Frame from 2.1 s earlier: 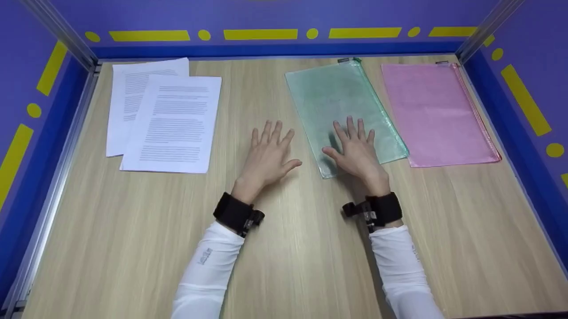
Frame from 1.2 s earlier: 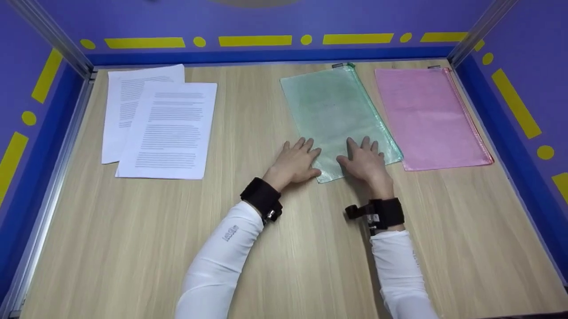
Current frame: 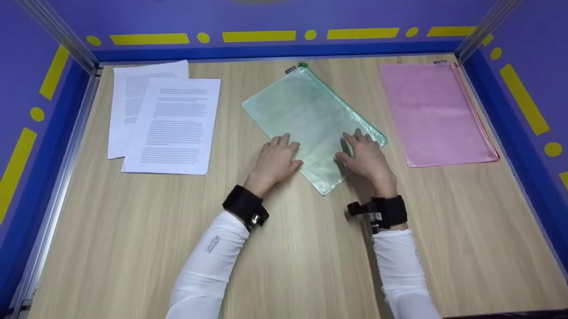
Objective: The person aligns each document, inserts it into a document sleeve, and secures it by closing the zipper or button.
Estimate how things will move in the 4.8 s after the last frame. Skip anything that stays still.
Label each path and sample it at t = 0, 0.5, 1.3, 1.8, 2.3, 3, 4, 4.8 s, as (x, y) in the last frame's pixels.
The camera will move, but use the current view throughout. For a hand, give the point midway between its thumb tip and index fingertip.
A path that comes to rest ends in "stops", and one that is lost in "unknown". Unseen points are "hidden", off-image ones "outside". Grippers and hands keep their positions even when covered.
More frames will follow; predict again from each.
green mesh zipper sleeve: (313, 126) (310, 126) (299, 133) (298, 135) (299, 143) stops
left hand: (304, 158) (295, 149) (282, 155) (274, 157) (266, 160) (265, 162) (249, 145) (252, 146)
right hand: (343, 148) (345, 156) (347, 152) (348, 150) (353, 137) (368, 126) (355, 144) (352, 142)

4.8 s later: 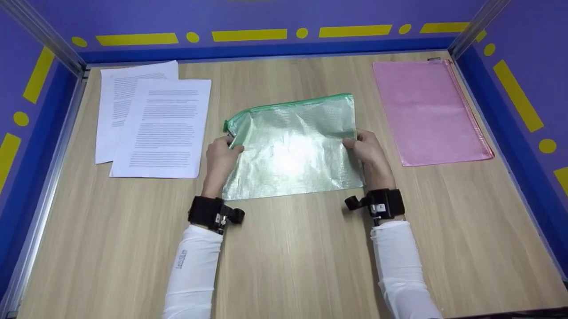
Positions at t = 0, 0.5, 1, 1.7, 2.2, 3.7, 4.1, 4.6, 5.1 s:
green mesh zipper sleeve: (292, 147) (300, 141) (302, 143) (303, 145) (301, 150) (303, 151) (298, 146) (298, 146) (308, 146)
left hand: (244, 147) (249, 139) (251, 141) (239, 124) (243, 127) (246, 127) (247, 126) (258, 130) (264, 131)
right hand: (345, 142) (351, 129) (353, 120) (362, 123) (356, 125) (358, 120) (363, 113) (317, 127) (289, 138)

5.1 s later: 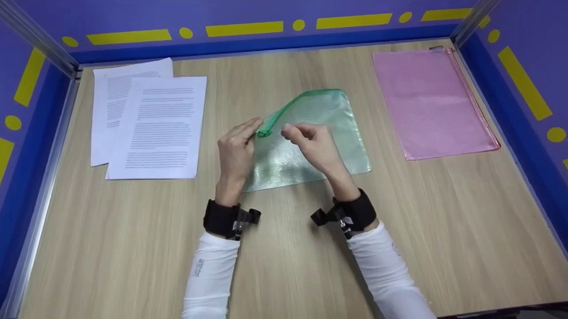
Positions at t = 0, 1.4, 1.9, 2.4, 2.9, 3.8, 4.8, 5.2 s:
left hand: (261, 128) (269, 131) (269, 131) (268, 132) (269, 132) (268, 132) (257, 130) (250, 127)
right hand: (287, 134) (273, 145) (277, 144) (282, 140) (290, 132) (309, 114) (338, 107) (350, 105)

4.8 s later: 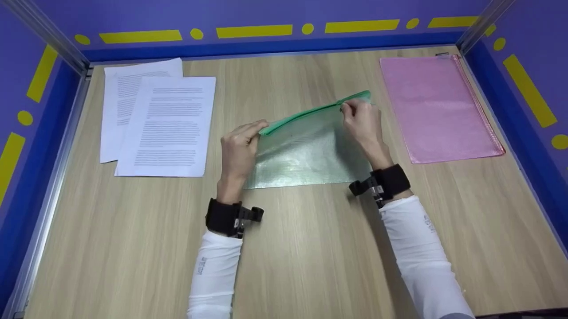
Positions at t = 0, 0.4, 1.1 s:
left hand: (267, 130) (260, 128) (253, 126)
right hand: (346, 110) (358, 108) (371, 110)

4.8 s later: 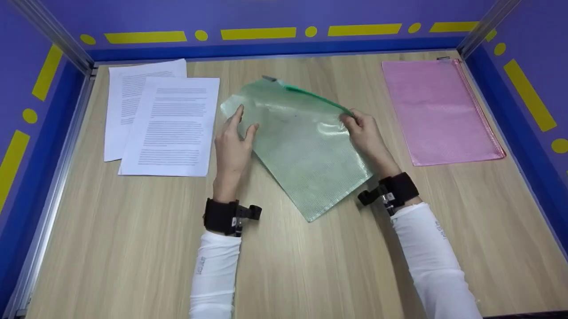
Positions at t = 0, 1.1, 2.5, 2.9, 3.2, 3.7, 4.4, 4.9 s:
green mesh zipper sleeve: (302, 144) (306, 111) (291, 132) (290, 133) (290, 132) (289, 131) (280, 126) (280, 127)
left hand: (253, 118) (273, 145) (261, 148) (254, 141) (261, 148) (284, 173) (275, 166) (245, 156)
right hand: (345, 124) (347, 123) (337, 143) (337, 143) (336, 146) (332, 164) (321, 160) (320, 158)

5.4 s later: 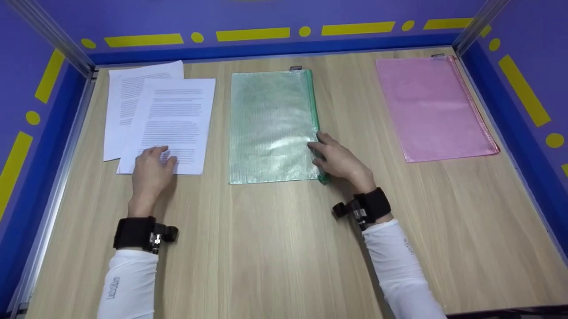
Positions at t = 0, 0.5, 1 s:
left hand: (175, 156) (160, 161) (156, 161)

